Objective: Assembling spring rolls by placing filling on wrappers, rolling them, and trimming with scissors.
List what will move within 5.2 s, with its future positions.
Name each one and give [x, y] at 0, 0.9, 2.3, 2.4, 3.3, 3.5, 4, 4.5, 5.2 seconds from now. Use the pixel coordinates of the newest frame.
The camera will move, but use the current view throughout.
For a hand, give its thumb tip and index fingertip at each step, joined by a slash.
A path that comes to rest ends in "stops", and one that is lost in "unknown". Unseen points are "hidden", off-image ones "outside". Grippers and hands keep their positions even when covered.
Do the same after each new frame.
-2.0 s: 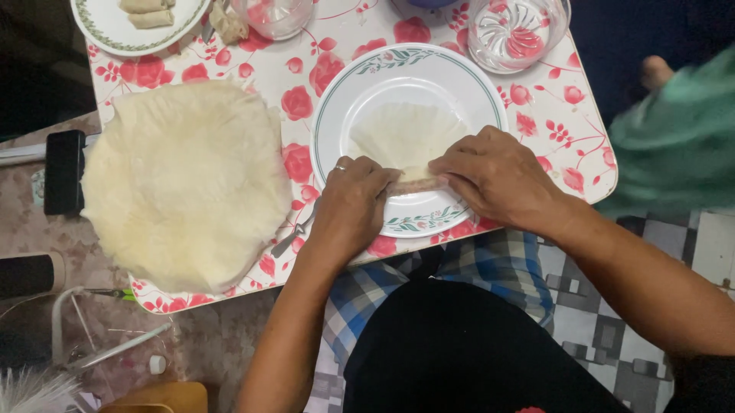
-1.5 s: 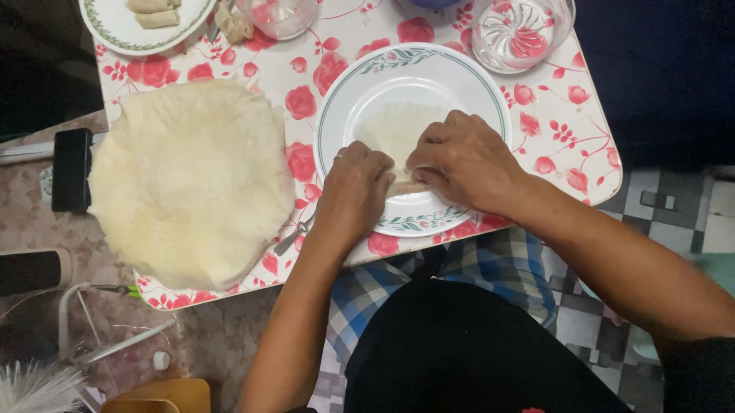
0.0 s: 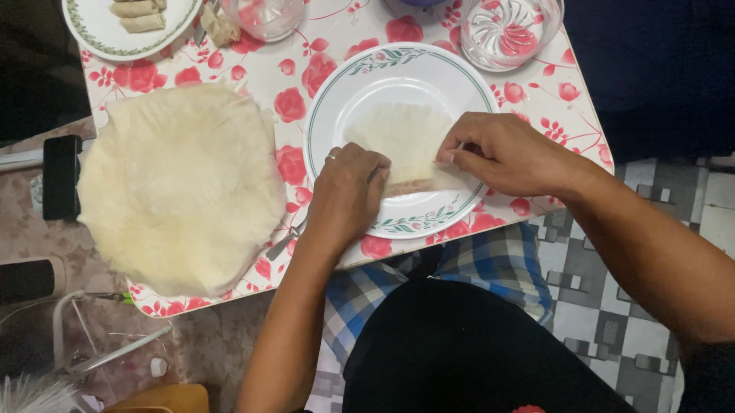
filled spring roll wrapper: [404, 151] [393, 150] [383, 153] [382, 153] [394, 151] [397, 151] [398, 151] [398, 153] [405, 153]
left hand: [382, 172]/[386, 165] [371, 173]/[370, 160] [345, 171]/[343, 146] [339, 170]/[335, 145] [369, 190]/[377, 164] [377, 188]/[390, 167] [374, 201]/[394, 173] [375, 202]/[377, 156] [407, 201]/[408, 190]
right hand: [449, 155]/[446, 157] [399, 171]/[378, 167] [381, 174]/[378, 158] [376, 171]/[372, 144] [405, 197]/[402, 191] [407, 197]/[407, 193] [405, 197]/[404, 191] [400, 197]/[397, 190] [456, 192]/[448, 168]

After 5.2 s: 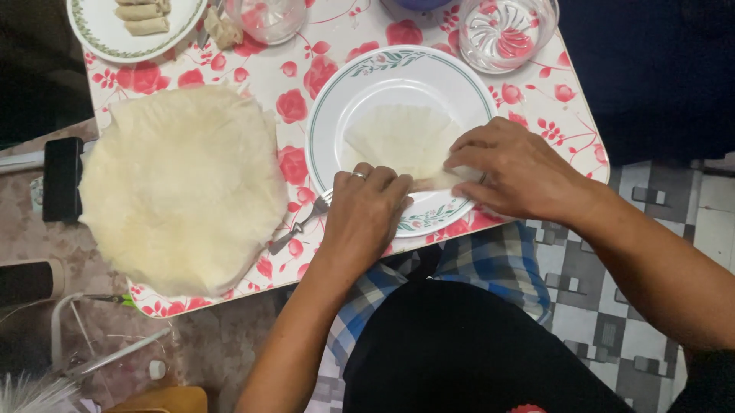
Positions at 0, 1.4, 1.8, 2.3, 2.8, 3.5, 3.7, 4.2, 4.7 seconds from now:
filled spring roll wrapper: [405, 150] [407, 147] [401, 146] [402, 147] [398, 149] [394, 149] [393, 149] [389, 147] [384, 148]
left hand: [407, 198]/[408, 188] [413, 191]/[419, 183] [412, 186]/[420, 182] [413, 187]/[419, 184] [412, 188]/[418, 184] [411, 189]/[416, 185] [411, 190]/[416, 186] [414, 192]/[415, 184] [411, 196]/[413, 165]
right hand: [455, 188]/[448, 165] [446, 131]/[441, 115] [440, 133]/[436, 123] [446, 168]/[437, 121] [440, 182]/[428, 155] [436, 188]/[428, 152] [432, 181]/[425, 141] [426, 190]/[415, 144] [437, 192]/[414, 146]

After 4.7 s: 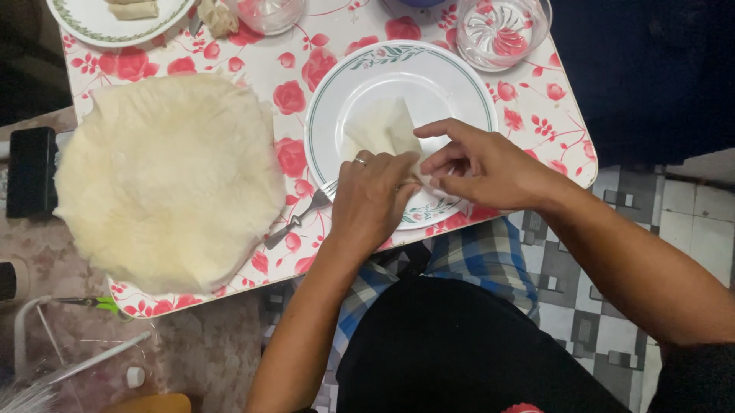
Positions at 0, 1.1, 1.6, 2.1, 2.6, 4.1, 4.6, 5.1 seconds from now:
left hand: [413, 188]/[416, 157] [411, 187]/[414, 176] [410, 189]/[413, 178] [410, 188]/[413, 177] [408, 191]/[411, 176] [365, 194]/[359, 193] [363, 193]/[362, 195] [377, 183]/[379, 182]
right hand: [442, 183]/[418, 137] [417, 159]/[412, 141] [420, 130]/[422, 116] [402, 138]/[408, 129] [415, 162]/[410, 160] [401, 186]/[399, 176] [401, 191]/[395, 183] [405, 193]/[398, 184]

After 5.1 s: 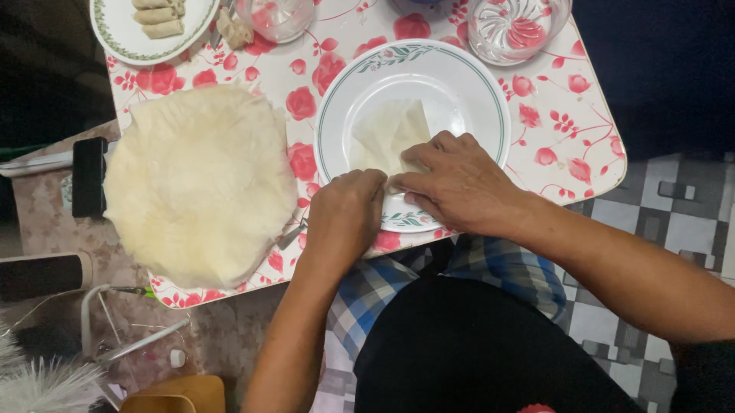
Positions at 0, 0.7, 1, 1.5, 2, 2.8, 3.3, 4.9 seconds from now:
filled spring roll wrapper: [392, 145] [397, 144] [402, 145] [404, 148] [405, 148] [409, 150] stops
left hand: [381, 187]/[384, 185] [392, 191]/[383, 159] [402, 196]/[410, 190] [411, 199]/[416, 185] [429, 210]/[421, 180] [420, 209]/[420, 187] [416, 210]/[418, 187] [282, 310]/[274, 307]
right hand: [408, 196]/[403, 188] [417, 203]/[402, 172] [410, 160]/[405, 142] [413, 145]/[404, 118] [412, 145]/[406, 113] [417, 138]/[402, 124] [427, 158]/[403, 102] unknown

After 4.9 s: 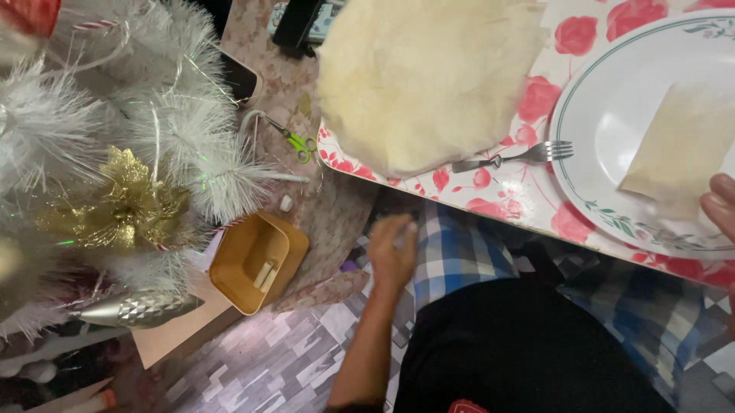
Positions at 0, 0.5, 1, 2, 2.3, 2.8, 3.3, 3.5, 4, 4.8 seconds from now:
green-handled scissors: [287, 134] [287, 134] [318, 166] outside outside outside outside outside outside outside
left hand: [413, 225]/[409, 217] [323, 151]/[308, 147] [328, 179]/[326, 182] outside outside outside outside [683, 181]/[728, 167] [663, 202]/[723, 169] [666, 211]/[691, 176]

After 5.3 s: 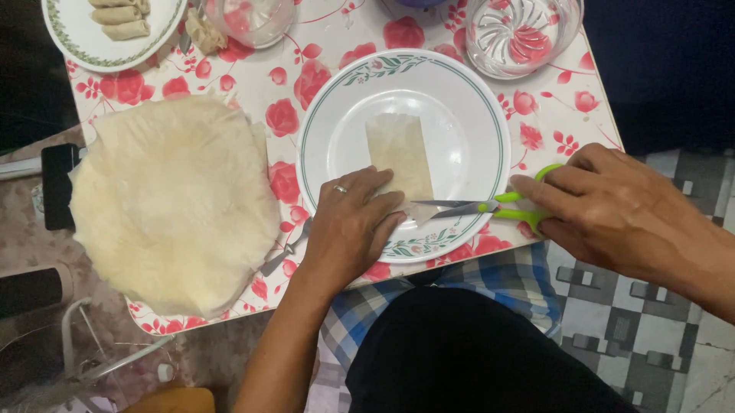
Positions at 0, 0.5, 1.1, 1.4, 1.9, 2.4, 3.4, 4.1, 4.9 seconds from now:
green-handled scissors: [483, 208] [484, 208] [474, 206] [467, 205] [466, 206] [464, 206] [462, 208] [492, 215] [507, 207]
right hand: [536, 221]/[517, 187] [537, 222]/[518, 186] [527, 224]/[506, 184] [521, 214]/[500, 180] [524, 216]/[502, 183] [519, 213]/[496, 182] [520, 217]/[499, 186] [538, 241]/[522, 188] [550, 240]/[539, 193]

